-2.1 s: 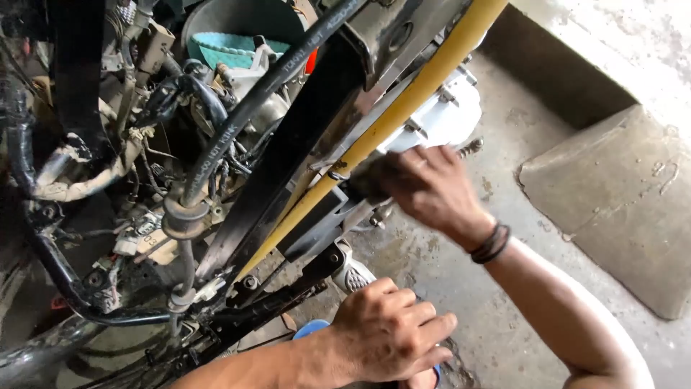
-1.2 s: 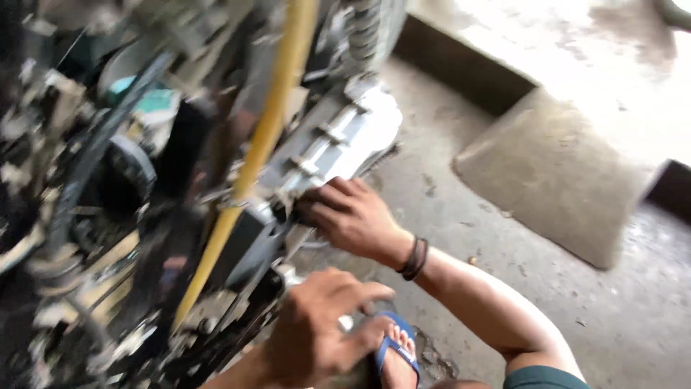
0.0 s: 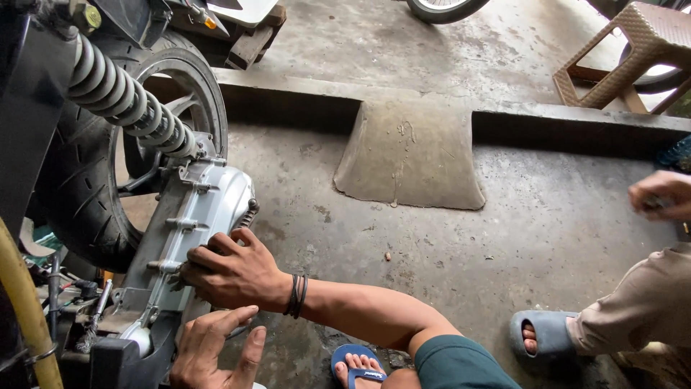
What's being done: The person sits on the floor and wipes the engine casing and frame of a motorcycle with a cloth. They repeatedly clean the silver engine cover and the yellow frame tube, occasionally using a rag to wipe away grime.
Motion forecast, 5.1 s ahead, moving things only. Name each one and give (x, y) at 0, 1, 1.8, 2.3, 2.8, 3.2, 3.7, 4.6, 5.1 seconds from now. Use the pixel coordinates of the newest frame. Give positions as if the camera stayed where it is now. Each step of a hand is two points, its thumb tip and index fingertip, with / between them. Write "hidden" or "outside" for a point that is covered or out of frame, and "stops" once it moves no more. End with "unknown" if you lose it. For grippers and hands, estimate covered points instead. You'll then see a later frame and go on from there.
dirty grey rag: (186, 274) (185, 276) (184, 275) (184, 275) (183, 278) (184, 276) (187, 273) (200, 267) (161, 259)
left hand: (257, 324)/(254, 311) (256, 324)/(253, 308) (245, 325)/(244, 311) (242, 327)/(245, 312) (235, 326)/(236, 311) (240, 327)/(238, 312) (241, 325)/(242, 311) (238, 363)/(236, 342) (237, 374)/(242, 346)
right hand: (191, 278)/(185, 268) (189, 279)/(189, 270) (192, 279)/(186, 270) (196, 285)/(189, 270) (191, 290)/(188, 274) (194, 293)/(183, 268) (196, 286)/(192, 267) (201, 271)/(198, 264) (148, 264)/(132, 254)

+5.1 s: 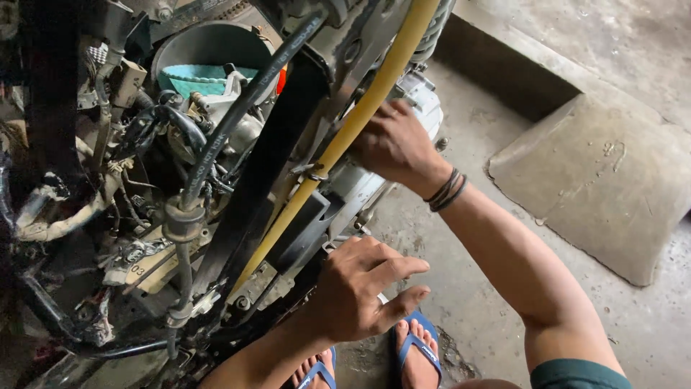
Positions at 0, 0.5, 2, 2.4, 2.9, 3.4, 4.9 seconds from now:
dirty grey rag: (357, 146) hidden (427, 70) (414, 88) (416, 84) (422, 82) (436, 52)
right hand: (345, 144)/(340, 128) (344, 129)/(325, 116) (434, 67)/(411, 69) (420, 93)/(405, 96) (436, 84)/(410, 95) (427, 85)/(412, 81) (424, 79)/(433, 53)

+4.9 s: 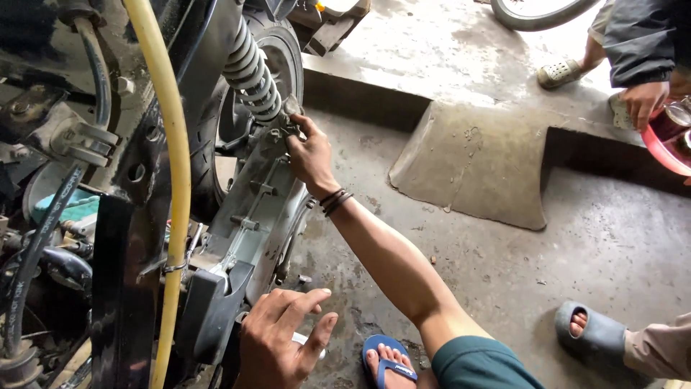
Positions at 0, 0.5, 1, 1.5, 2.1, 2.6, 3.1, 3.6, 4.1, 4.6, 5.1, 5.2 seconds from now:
dirty grey rag: (290, 115) (290, 137) (314, 197) (308, 215) (286, 224) (282, 225) (283, 225) (281, 223) (289, 224) (333, 155) (306, 104) (298, 119)
left hand: (332, 314)/(328, 295) (327, 312)/(325, 294) (347, 242)/(307, 183) (327, 228)/(301, 188) (282, 234)/(275, 207) (287, 225)/(272, 208) (288, 222)/(275, 218) (291, 222)/(275, 211) (293, 235)/(272, 210) (327, 284)/(312, 255) stops
right hand: (289, 138)/(289, 115) (288, 146)/(284, 131) (330, 194)/(320, 172) (308, 214)/(309, 199) (310, 218)/(302, 200) (311, 224)/(300, 201) (312, 220)/(300, 202) (309, 223)/(299, 206) (302, 225)/(288, 207) (347, 152)/(331, 151) (303, 105)/(312, 95) (296, 124)/(292, 116)

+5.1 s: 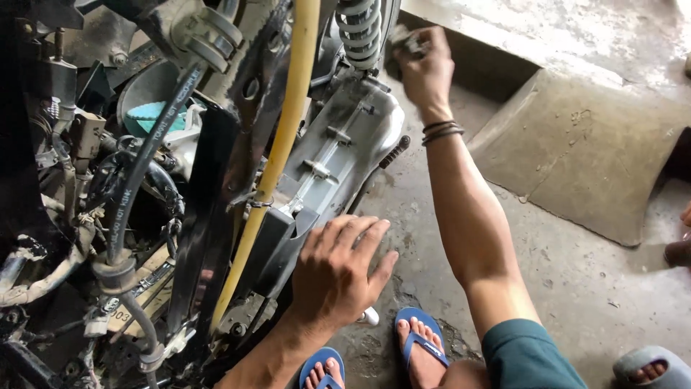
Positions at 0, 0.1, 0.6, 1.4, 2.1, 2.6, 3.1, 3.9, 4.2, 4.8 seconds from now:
dirty grey rag: (404, 48) (389, 65) (396, 68) (375, 78) hidden hidden hidden hidden hidden hidden
left hand: (394, 252)/(383, 221) (396, 252)/(384, 221) (396, 253)/(385, 223) (396, 254)/(385, 226) (392, 254)/(379, 227) (383, 253)/(377, 230) (385, 256)/(376, 235) (387, 257)/(376, 231) (379, 252)/(373, 231) (376, 252)/(371, 234)
right hand: (400, 49)/(413, 38) (386, 71)/(384, 60) (399, 68)/(402, 70) (373, 85)/(369, 78) (307, 76)/(333, 97) (328, 97)/(334, 99) (342, 88)/(347, 94) (349, 95)/(357, 94) (338, 96)/(349, 101) (359, 111)/(367, 117)

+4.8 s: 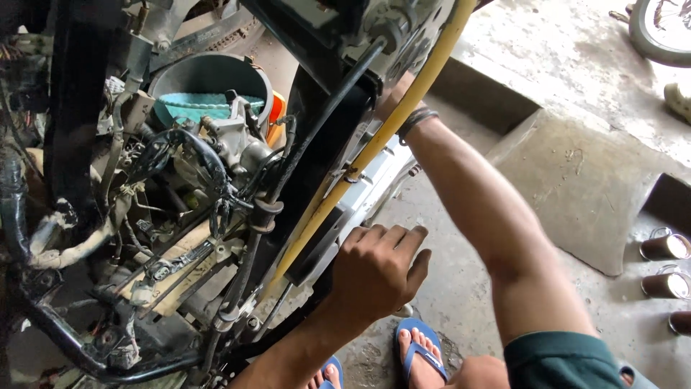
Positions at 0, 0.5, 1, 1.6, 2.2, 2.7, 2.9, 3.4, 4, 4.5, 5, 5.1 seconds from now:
dirty grey rag: hidden hidden hidden (435, 105) (406, 117) (383, 125) (396, 141) hidden hidden hidden hidden hidden
right hand: (389, 125)/(395, 131) (385, 111)/(391, 121) (369, 103)/(381, 111) (429, 108)/(437, 91) (389, 102)/(382, 90) (356, 129)/(376, 110) (384, 140)/(382, 124) (394, 101)/(381, 93) (368, 108)/(378, 118) (344, 150)/(340, 148) (366, 118)/(367, 109) (364, 124)/(368, 129)

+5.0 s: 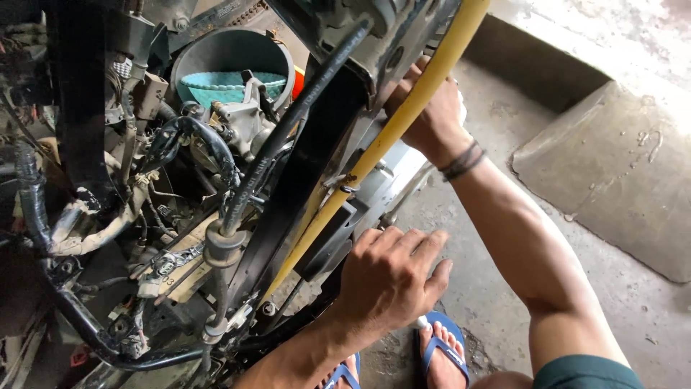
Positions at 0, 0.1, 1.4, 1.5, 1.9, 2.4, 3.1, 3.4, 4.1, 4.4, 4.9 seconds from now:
dirty grey rag: hidden hidden (415, 104) (434, 115) (373, 190) (354, 178) (356, 181) (377, 174) (343, 173) (456, 173) (445, 167)
left hand: (450, 259)/(441, 228) (452, 258)/(442, 227) (455, 263)/(442, 242) (455, 264)/(440, 245) (451, 260)/(437, 263) (459, 256)/(441, 244) (463, 258)/(443, 246) (466, 256)/(442, 246) (460, 259)/(448, 242) (433, 246)/(404, 210) (450, 261)/(432, 246)
right hand: (387, 98)/(389, 88) (382, 106)/(387, 112) (411, 114)/(413, 92) (428, 117)/(437, 106) (377, 200)/(371, 194) (369, 191)/(366, 185) (370, 205)/(370, 193) (386, 188)/(384, 179) (330, 162)/(336, 159) (434, 189)/(427, 187) (462, 136)/(428, 151)

